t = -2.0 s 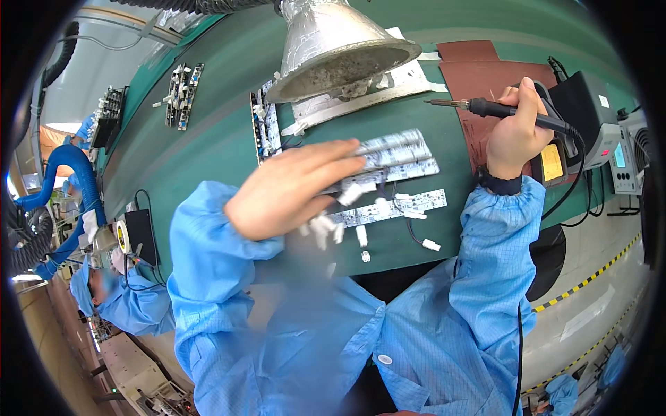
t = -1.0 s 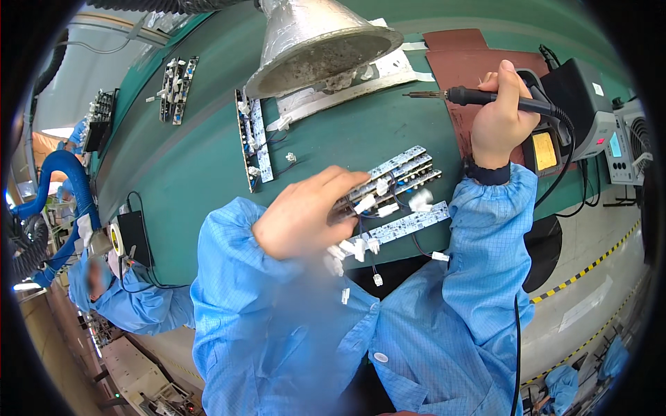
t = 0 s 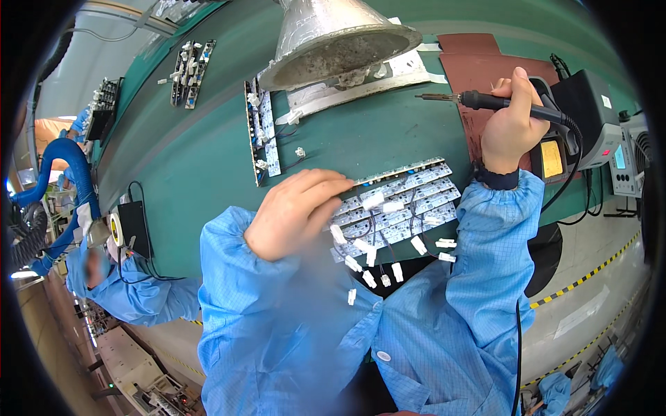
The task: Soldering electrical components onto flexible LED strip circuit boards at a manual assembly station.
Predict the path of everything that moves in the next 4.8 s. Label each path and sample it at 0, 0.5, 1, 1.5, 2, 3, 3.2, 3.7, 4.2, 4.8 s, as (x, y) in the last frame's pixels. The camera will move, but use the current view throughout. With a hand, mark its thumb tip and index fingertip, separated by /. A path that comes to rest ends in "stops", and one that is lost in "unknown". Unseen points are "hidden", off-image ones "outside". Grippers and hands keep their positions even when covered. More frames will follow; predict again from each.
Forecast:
black soldering iron: (497, 103) (499, 105) (505, 116) (506, 117) (505, 116) (502, 111) (504, 112) (509, 109) (501, 104) (503, 108)
white LED strip with wires: (391, 176) (375, 182) (375, 182) (375, 182) (375, 182) (375, 182) (375, 182) (375, 182) (375, 182) (378, 177)
bundle of wired circuit boards: (191, 74) (191, 74) (205, 60) (204, 55) (199, 59) (187, 74) (173, 97) (174, 213) (168, 213) (168, 213)
left hand: (334, 204)/(346, 184) (305, 206)/(318, 188) (219, 78)/(174, 76) (215, 65)/(186, 64) (205, 69)/(184, 68) (189, 71)/(177, 80) (163, 99)/(162, 107) (178, 223)/(161, 220) (328, 217)/(321, 197) (349, 201)/(346, 187)
right hand: (516, 71)/(496, 91) (522, 77)/(506, 96) (522, 88)/(510, 110) (524, 89)/(511, 109) (525, 89)/(512, 109) (518, 83)/(509, 108) (526, 85)/(513, 103) (528, 83)/(513, 97) (523, 76)/(509, 91) (526, 77)/(511, 97)

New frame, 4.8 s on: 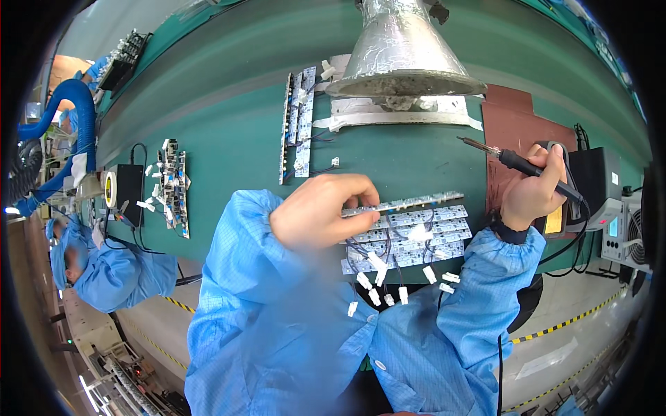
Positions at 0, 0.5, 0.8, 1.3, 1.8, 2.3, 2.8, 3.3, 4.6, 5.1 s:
black soldering iron: (528, 168) (493, 195) (442, 217) (436, 216) (434, 215) (497, 192) (485, 190) (483, 190) (513, 175) (516, 174)
white LED strip with wires: (404, 204) (402, 169) (403, 167) (402, 166) (402, 166) (403, 165) (405, 163) hidden (407, 162) (407, 162)
left hand: (373, 221)/(372, 206) (372, 195)/(380, 167) stops
right hand: (555, 148)/(537, 161) (535, 189)/(508, 205) (468, 211)/(457, 219) (450, 199)/(447, 214) (447, 198)/(446, 214) (529, 171)/(507, 188) (505, 165)/(489, 185) (501, 162)/(486, 185) (534, 147)/(515, 165) (541, 148)/(520, 166)

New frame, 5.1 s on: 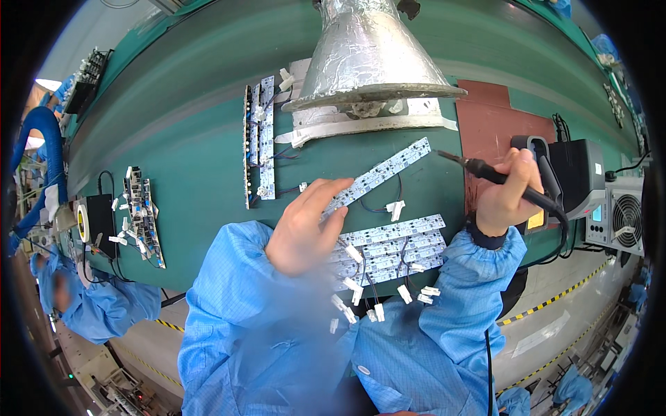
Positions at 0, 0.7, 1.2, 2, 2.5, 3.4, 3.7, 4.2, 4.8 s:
black soldering iron: (497, 178) (519, 176) (520, 178) (520, 180) (445, 229) (426, 231) (446, 220) (472, 197) (468, 194)
white LED strip with wires: (380, 174) (223, 187) (243, 146) stops
white LED strip with wires: (387, 232) (387, 232) (387, 232) (382, 198) (375, 172) stops
left hand: (340, 210)/(347, 182) (201, 251)/(187, 213) (246, 188)/(237, 157) (345, 231)/(348, 209) (345, 206)/(346, 172) unknown
right hand: (524, 150)/(502, 169) (551, 163)/(528, 168) (550, 161)/(526, 169) (554, 165)/(529, 175) (473, 211)/(455, 221) (442, 213)/(435, 225) (478, 205)/(458, 218) (497, 171)/(475, 189) (492, 167)/(472, 186)

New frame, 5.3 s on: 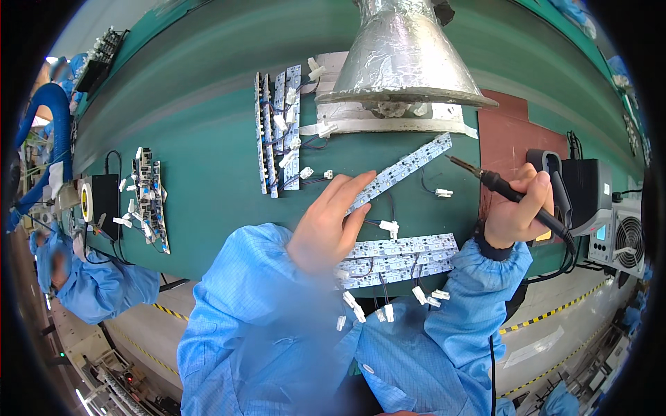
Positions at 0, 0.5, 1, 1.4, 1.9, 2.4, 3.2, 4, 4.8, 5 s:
black soldering iron: (510, 192) (511, 182) (510, 180) (514, 182) (523, 178) (525, 184) stops
white LED strip with wires: (400, 171) (399, 170) (399, 170) (399, 169) (392, 169) (230, 170) (245, 123) hidden hidden hidden
stack of wired LED strips: (279, 131) (279, 131) (279, 131) (279, 131) (279, 131) (279, 131) (279, 131) (278, 131) (269, 8) (287, 7)
left hand: (364, 209)/(371, 173) (362, 208)/(370, 174) (362, 208)/(369, 174) (361, 207)/(369, 174) (361, 204)/(362, 172) (195, 240)/(193, 202) (249, 145)/(233, 124) (289, 144)/(244, 109) (251, 13)/(230, 7) (236, 27)/(224, 18)
right hand: (545, 172)/(518, 186) (540, 162)/(514, 174) (537, 159)/(511, 172) (541, 162)/(515, 174) (553, 163)/(525, 170) (555, 168)/(527, 174) (551, 166)/(524, 174) stops

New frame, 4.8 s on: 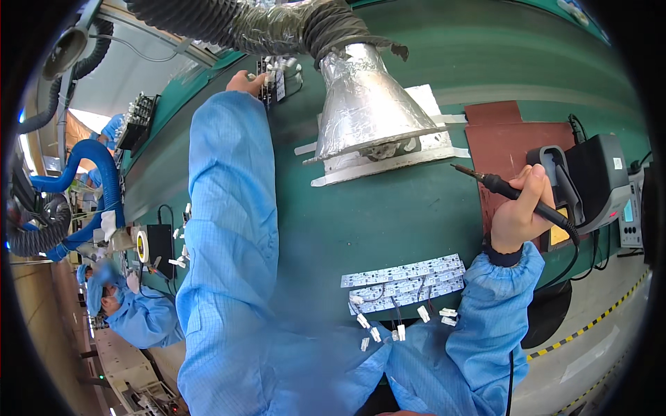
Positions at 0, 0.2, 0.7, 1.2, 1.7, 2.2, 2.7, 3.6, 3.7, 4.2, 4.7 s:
white LED strip with wires: hidden hidden hidden hidden (207, 236) (327, 236) (378, 223) (372, 199) (371, 202) (373, 213) (381, 208)
left hand: (265, 78)/(247, 74) (254, 96)/(242, 88) (207, 250)/(185, 239) (220, 254)/(193, 251) (207, 257)/(203, 257) (289, 246)/(287, 235) (345, 240)/(353, 217) (376, 213)/(372, 193) (373, 212)/(371, 192) (377, 220)/(376, 188) (401, 208)/(401, 195)
right hand: (535, 166)/(516, 185) (540, 166)/(517, 182) (537, 156)/(516, 170) (533, 156)/(512, 169) (535, 156)/(512, 171) (540, 164)/(521, 181) (544, 166)/(525, 184) (538, 164)/(522, 174) stops

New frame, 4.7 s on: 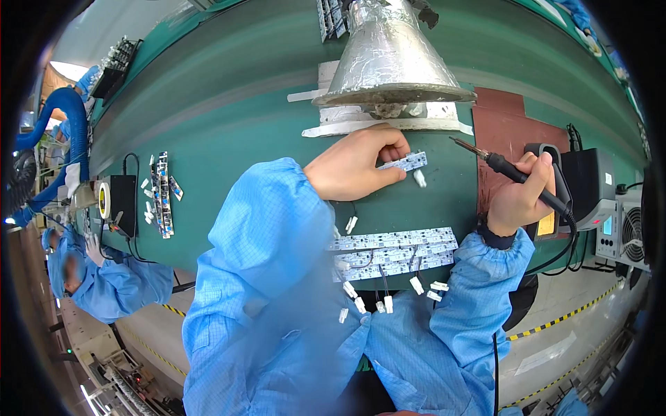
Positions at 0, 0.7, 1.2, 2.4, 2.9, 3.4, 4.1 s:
black soldering iron: (516, 175) (517, 176) (508, 186) (423, 220) (439, 217) (467, 201) (460, 200)
left hand: (398, 173)/(398, 161) (371, 171)/(368, 141) (332, 188)/(329, 167) (353, 196)/(357, 170) (351, 195)/(355, 170) (338, 193)/(341, 169) (339, 193)/(342, 168)
right hand: (543, 155)/(523, 165) (545, 155)/(524, 165) (542, 166)/(518, 185) (440, 204)/(436, 218) (464, 202)/(452, 217) (493, 181)/(477, 201) (484, 178)/(469, 198)

